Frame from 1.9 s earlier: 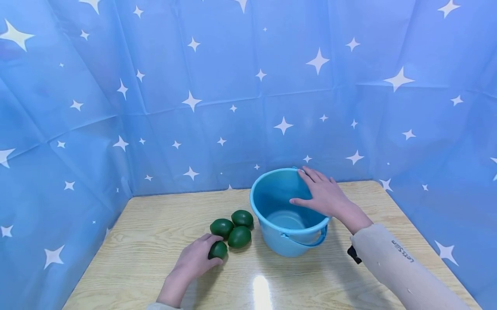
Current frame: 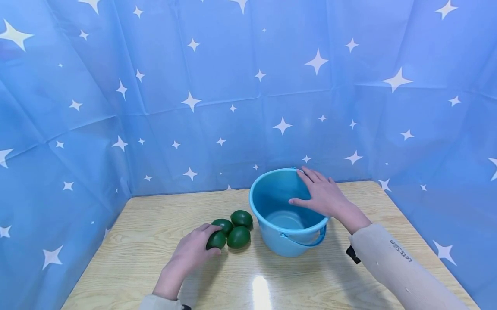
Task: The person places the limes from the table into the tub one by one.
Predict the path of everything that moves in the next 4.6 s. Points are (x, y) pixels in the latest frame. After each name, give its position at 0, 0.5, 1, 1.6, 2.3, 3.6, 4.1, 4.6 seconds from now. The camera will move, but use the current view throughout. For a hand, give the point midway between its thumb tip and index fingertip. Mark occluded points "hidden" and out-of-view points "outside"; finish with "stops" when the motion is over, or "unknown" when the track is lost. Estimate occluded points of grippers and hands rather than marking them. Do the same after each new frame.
dark green lime: (215, 241) (216, 237) (217, 234) (218, 231) (219, 230) (221, 224) stops
left hand: (228, 240) (228, 237) (228, 233) (229, 230) (230, 229) (233, 223) (234, 221) (235, 219)

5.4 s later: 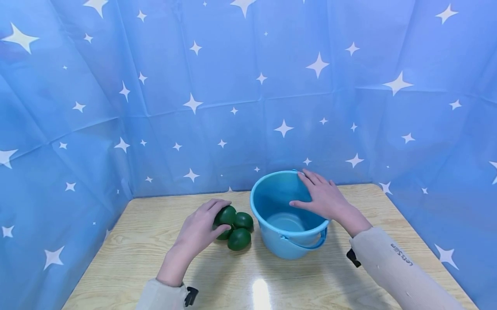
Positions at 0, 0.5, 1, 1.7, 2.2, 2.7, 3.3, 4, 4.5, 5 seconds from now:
dark green lime: (224, 216) (227, 212) (230, 210) (238, 208) (244, 206) (248, 204) (251, 203) (256, 203) (260, 203) (265, 202)
left hand: (236, 215) (238, 211) (241, 209) (249, 207) (256, 205) (260, 204) (264, 203) (268, 203) (273, 202) (278, 202)

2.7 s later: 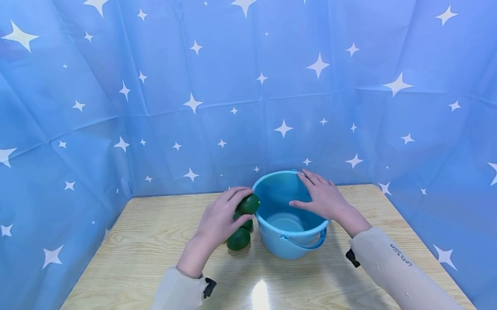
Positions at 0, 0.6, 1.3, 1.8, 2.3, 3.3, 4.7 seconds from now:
dark green lime: (248, 204) (251, 203) (256, 203) (259, 202) (266, 201) hidden (280, 198)
left hand: (260, 204) (264, 203) (268, 203) (273, 202) (278, 202) unknown

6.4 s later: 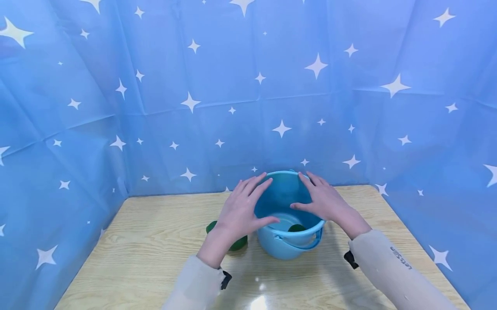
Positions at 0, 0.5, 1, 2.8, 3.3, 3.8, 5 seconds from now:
left hand: (281, 200) (273, 202) (269, 202) (256, 204) (253, 206) (250, 206) (238, 210)

